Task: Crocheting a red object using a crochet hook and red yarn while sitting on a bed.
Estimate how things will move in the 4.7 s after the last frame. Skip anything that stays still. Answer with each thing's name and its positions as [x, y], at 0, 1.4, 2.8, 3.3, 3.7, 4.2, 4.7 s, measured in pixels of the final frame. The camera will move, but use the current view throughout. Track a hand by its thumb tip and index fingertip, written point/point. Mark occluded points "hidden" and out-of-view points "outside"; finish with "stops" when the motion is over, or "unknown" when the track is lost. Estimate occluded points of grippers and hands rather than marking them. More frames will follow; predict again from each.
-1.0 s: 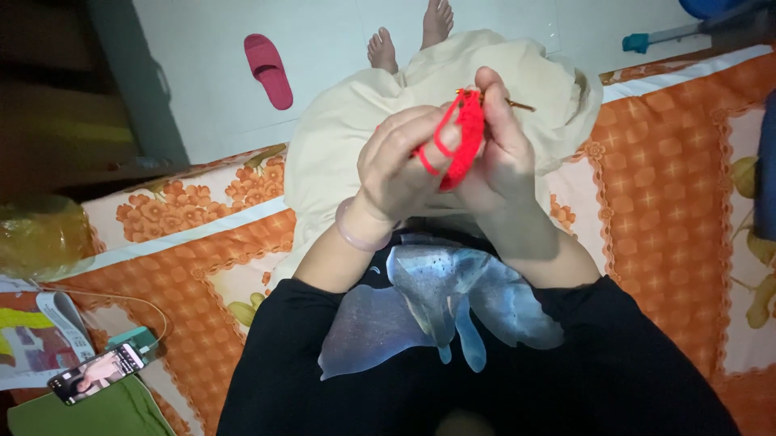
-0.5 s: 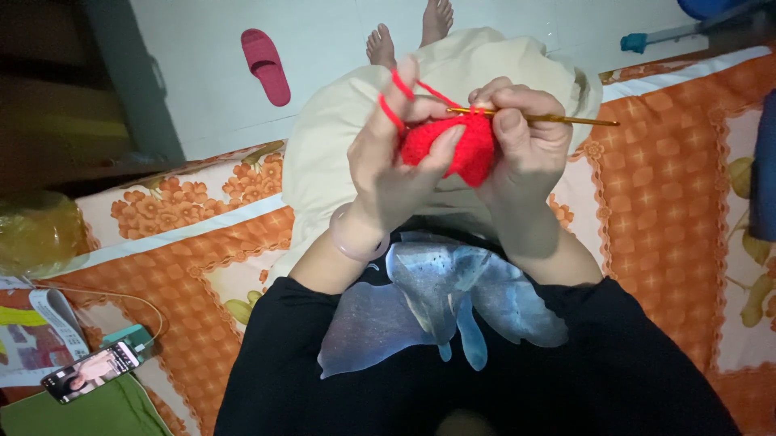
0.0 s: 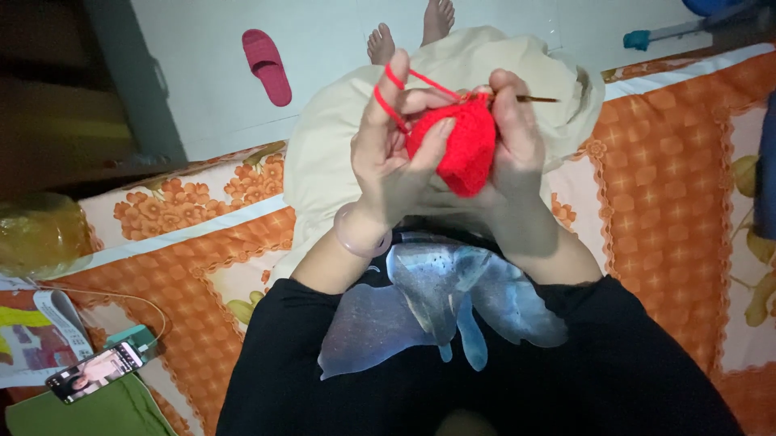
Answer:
red crochet piece with yarn: [461, 145] [446, 182] [459, 171] [475, 160] [474, 159] [471, 160] [455, 152]
gold crochet hook: [514, 98] [575, 112] [522, 104] [548, 89] [569, 95] [583, 106] [539, 151]
left hand: [447, 123]/[398, 63] [451, 144]/[450, 53] [428, 112]/[417, 34] [460, 132]/[407, 34] [448, 129]/[408, 35] [445, 131]/[404, 34] [444, 117]/[406, 59]
right hand: [506, 96]/[493, 85] [522, 120]/[512, 124] [490, 124]/[475, 127] [524, 96]/[510, 100] [529, 102]/[515, 104] [526, 110]/[514, 112] [487, 131]/[479, 123]

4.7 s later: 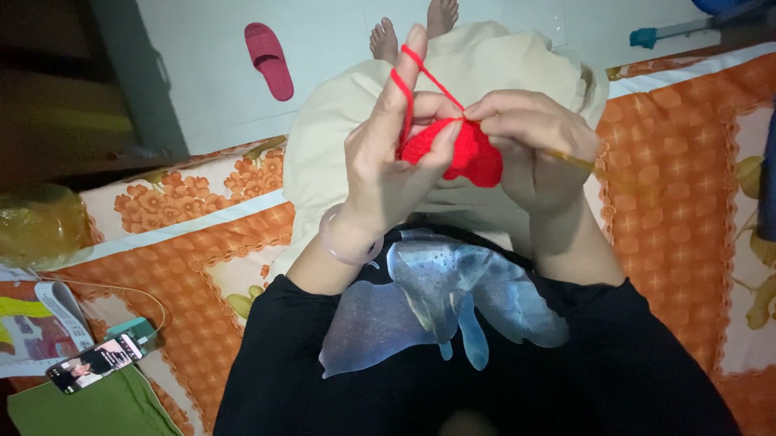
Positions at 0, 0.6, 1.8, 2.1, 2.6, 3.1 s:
red crochet piece with yarn: [462, 151] [473, 142] [477, 146] [472, 139] [467, 138] [478, 129]
gold crochet hook: [548, 151] [523, 155] [557, 116] [547, 136] [536, 153] [524, 88]
left hand: [451, 116]/[414, 56] [462, 106]/[403, 27] [462, 108]/[429, 40] [457, 97]/[443, 66] [465, 105]/[440, 65] [468, 98]/[432, 64]
right hand: [495, 131]/[487, 122] [503, 124]/[496, 113] [527, 112]/[518, 101] [516, 116]/[522, 97] [508, 115]/[506, 114] [523, 82]/[526, 57]

